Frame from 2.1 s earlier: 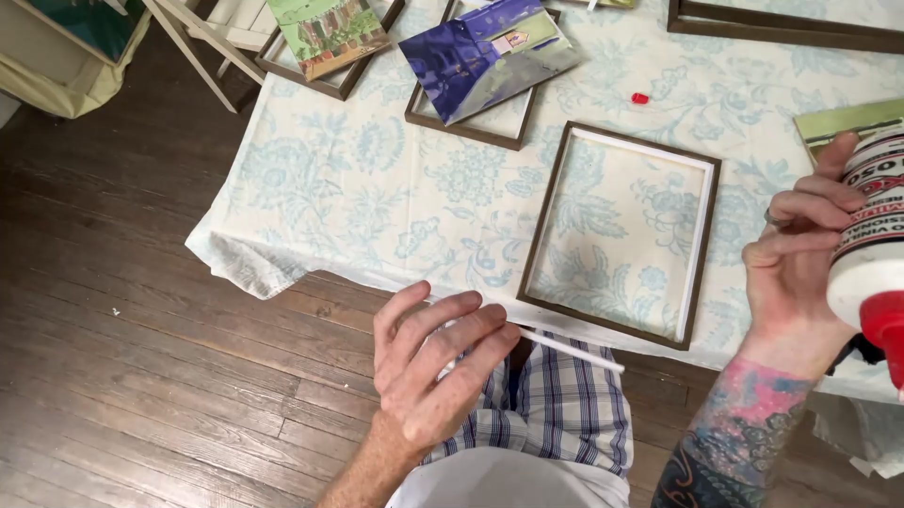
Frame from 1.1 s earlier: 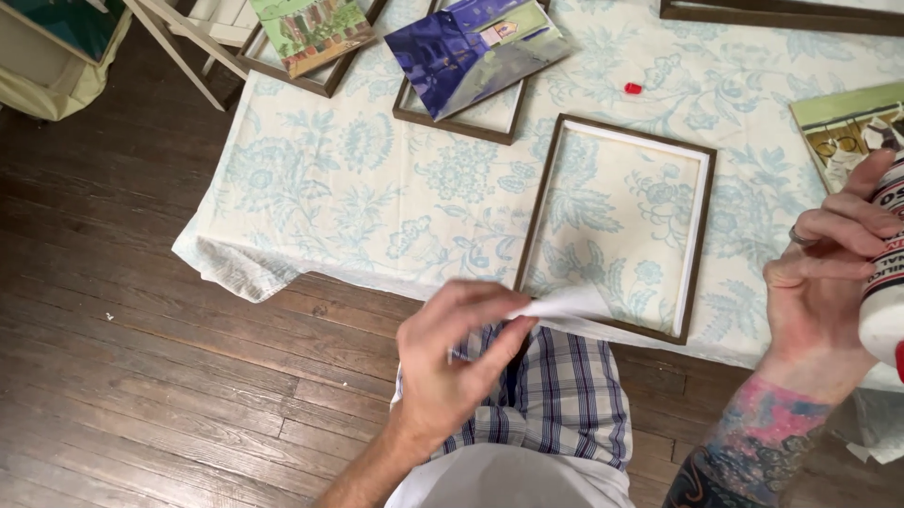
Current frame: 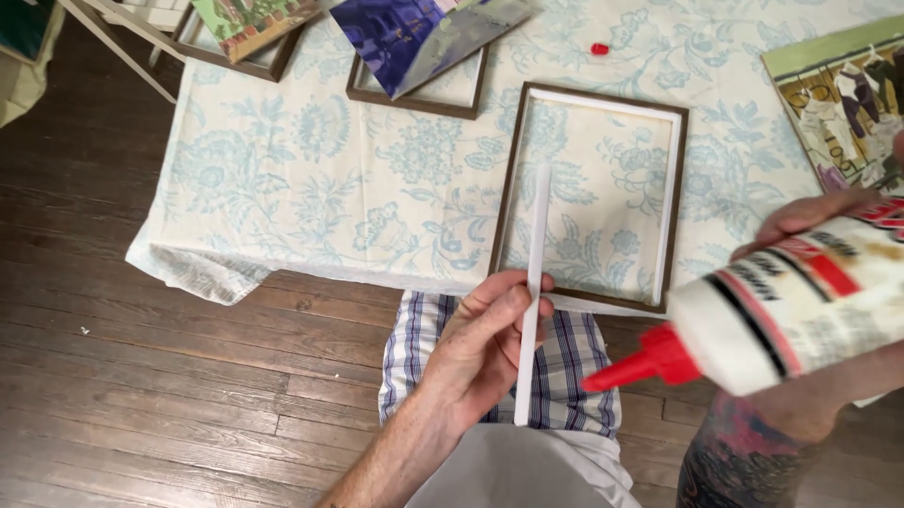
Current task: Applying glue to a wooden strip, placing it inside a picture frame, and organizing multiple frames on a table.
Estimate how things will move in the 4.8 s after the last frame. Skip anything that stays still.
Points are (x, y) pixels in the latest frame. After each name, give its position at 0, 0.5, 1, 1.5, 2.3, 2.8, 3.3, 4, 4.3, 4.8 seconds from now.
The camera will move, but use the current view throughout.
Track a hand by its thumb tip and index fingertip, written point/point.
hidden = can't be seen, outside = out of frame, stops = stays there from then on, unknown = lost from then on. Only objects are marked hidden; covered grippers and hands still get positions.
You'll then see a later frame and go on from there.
white wooden strip: (533, 296) (510, 259) (477, 258) (512, 253) (521, 248) (524, 248) (533, 260) (541, 273) (547, 283) (565, 304)
white glue bottle with red nozzle: (805, 299) (778, 289) (759, 281) (790, 237) (780, 230) (782, 229) (785, 219) (783, 162) (791, 139) (809, 118)
left hand: (524, 300)/(528, 279) (498, 258)/(507, 236) (475, 261)/(479, 241) (503, 256)/(507, 229) (508, 252)/(514, 222) (513, 254)/(517, 224) (519, 264)/(525, 236) (529, 282)/(533, 247) (535, 292)/(538, 257) (552, 313)/(560, 277)

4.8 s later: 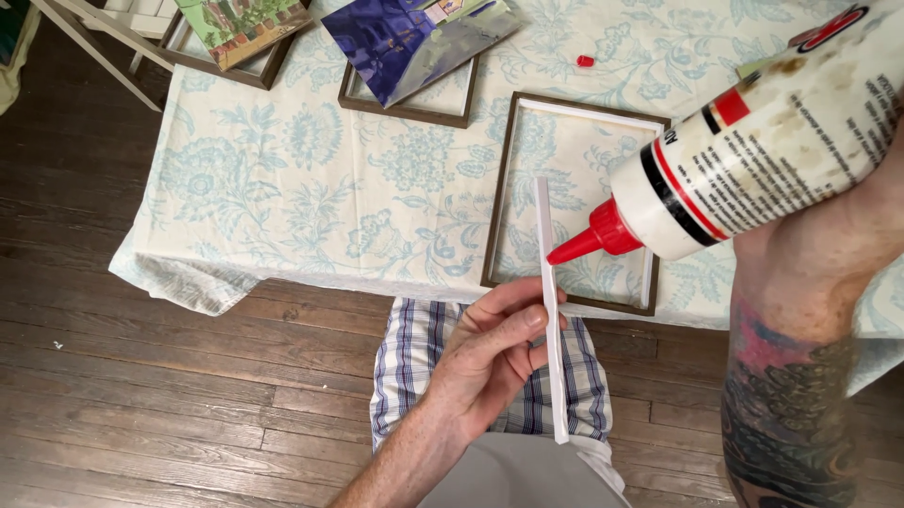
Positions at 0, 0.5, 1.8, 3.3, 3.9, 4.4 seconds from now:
white wooden strip: (552, 310) (559, 328) (505, 305) (560, 335) (565, 348) (560, 347)
white glue bottle with red nozzle: (774, 134) (795, 119) outside outside stops
left hand: (540, 319)/(547, 284) (545, 336)/(554, 299) (497, 303)/(503, 275) (547, 338)/(562, 321) (551, 358)/(566, 344) (548, 354)/(563, 340)
right hand: outside/(832, 49) outside outside (632, 324)/(599, 288) (653, 259)/(636, 225) (660, 271)/(634, 232)

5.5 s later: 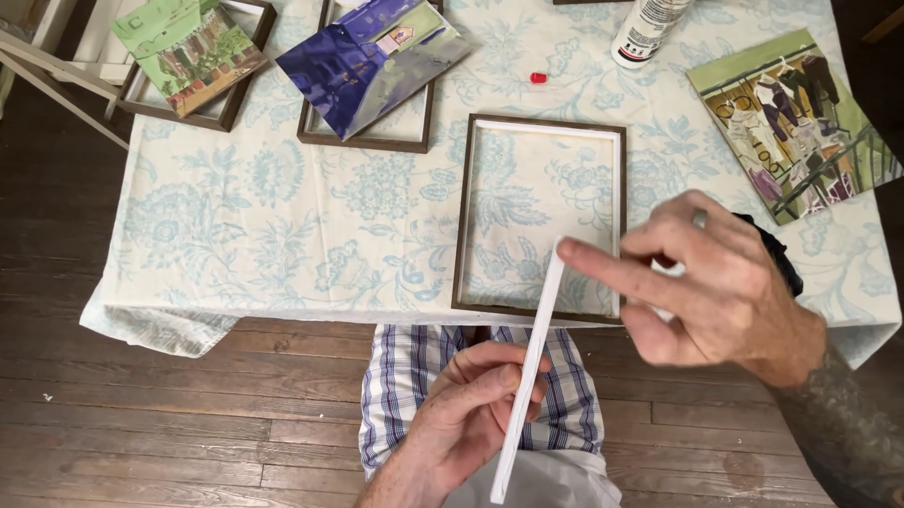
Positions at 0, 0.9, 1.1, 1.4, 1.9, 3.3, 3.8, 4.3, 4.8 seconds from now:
white wooden strip: (531, 368) (529, 367) (529, 368) (526, 355) (527, 359) (521, 341) (525, 343) (521, 337) (511, 323)
left hand: (518, 376)/(532, 357) (516, 373)/(529, 354) (514, 374)/(528, 354) (513, 366)/(524, 344) (515, 367)/(529, 343) (508, 353)/(515, 327) (514, 350)/(520, 327) (511, 346)/(518, 323) (502, 333)/(508, 309)
right hand: (633, 302)/(577, 269) (642, 314)/(575, 268) (619, 351)/(556, 306) (620, 380)/(562, 329) (632, 386)/(553, 307) (610, 432)/(525, 354) (621, 421)/(541, 378) (611, 417)/(534, 362) (603, 485)/(528, 437)

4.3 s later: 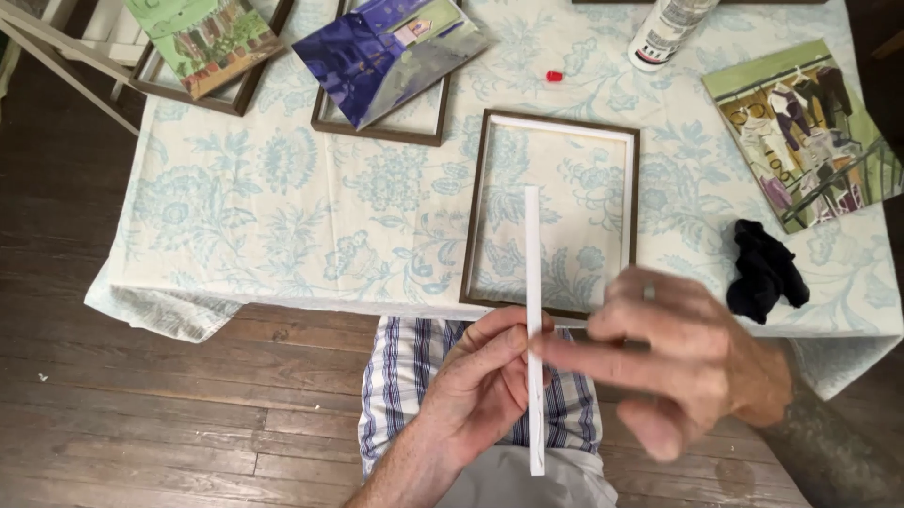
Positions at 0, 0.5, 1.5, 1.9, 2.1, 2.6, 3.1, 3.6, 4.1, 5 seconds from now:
white wooden strip: (534, 329) (523, 315) (511, 304) (510, 300) (513, 306) (521, 307) (522, 311) (522, 313) (521, 316) (536, 331)
left hand: (523, 338)/(531, 315) (514, 325)/(521, 301) (503, 311)/(509, 284) (501, 311)/(508, 286) (504, 316)/(512, 290) (509, 319)/(518, 294) (509, 322)/(516, 298) (509, 325)/(517, 301) (509, 326)/(518, 303) (520, 348)/(527, 323)
right hand: (625, 410)/(549, 353) (616, 477)/(541, 427) (585, 471)/(525, 434) outside/(534, 453) (613, 503)/(524, 441) (627, 441)/(531, 358) (593, 464)/(537, 420) (609, 496)/(527, 422) (641, 497)/(537, 391) (640, 465)/(543, 355)

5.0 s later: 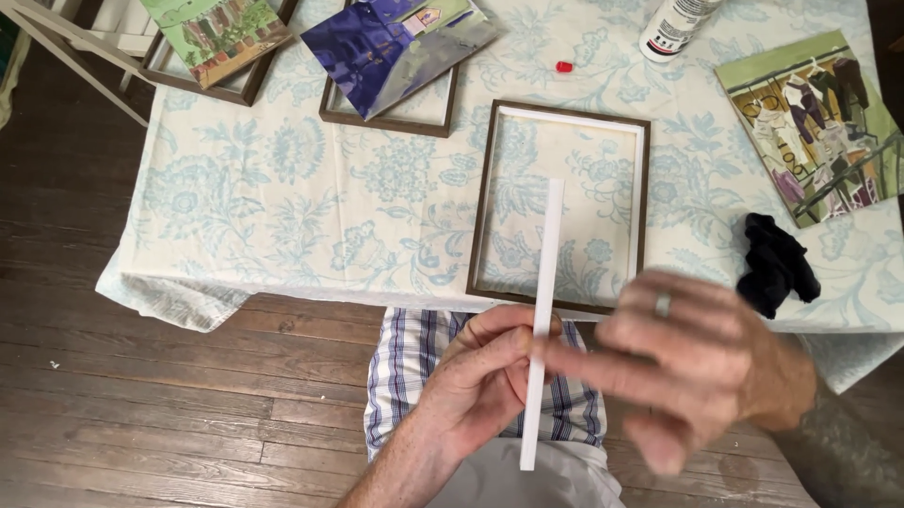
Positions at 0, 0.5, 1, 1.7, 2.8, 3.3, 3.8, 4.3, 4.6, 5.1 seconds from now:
white wooden strip: (542, 325) (551, 340) (550, 343) (555, 359) (551, 348) (537, 318) (524, 300) (519, 297) (518, 303) (507, 302)
left hand: (526, 341)/(534, 316) (533, 361)/(543, 336) (534, 360)/(543, 337) (539, 375)/(546, 357) (534, 365)/(545, 345) (522, 336)/(531, 313) (513, 319)/(521, 297) (508, 314)/(515, 293) (508, 316)/(519, 300) (500, 309)/(505, 292)
right hand: (647, 458)/(550, 348) (670, 468)/(567, 349) (688, 431)/(592, 334) (715, 377)/(624, 237) (671, 361)/(593, 248) (585, 464)/(524, 423) (569, 476)/(514, 438) (574, 501)/(523, 460) (610, 442)/(530, 361) (652, 441)/(569, 361)

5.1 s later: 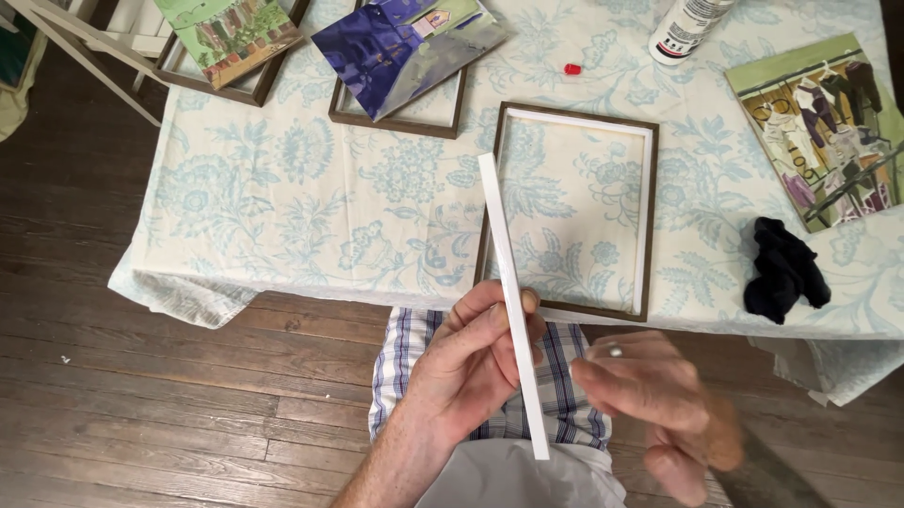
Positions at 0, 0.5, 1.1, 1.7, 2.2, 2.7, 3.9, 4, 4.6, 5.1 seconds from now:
white wooden strip: (514, 306) (527, 316) (525, 314) (512, 305) (534, 297) (579, 277) (556, 292) stops
left hand: (507, 312)/(512, 296) (518, 317)/(527, 300) (517, 315)/(526, 297) (505, 311)/(509, 291) (520, 308)/(531, 297) (585, 281)/(592, 280) (566, 289)/(572, 289) (565, 290)/(571, 290) (563, 293)/(568, 293) (562, 297)/(567, 297)
right hand: (658, 448)/(576, 366) (623, 406)/(535, 330) (625, 431)/(543, 347) (712, 357)/(599, 325) (696, 299)/(733, 234) (673, 278)/(669, 214) (643, 292)/(616, 248) (642, 293)/(616, 249) (638, 302)/(611, 250) (637, 332)/(609, 258)

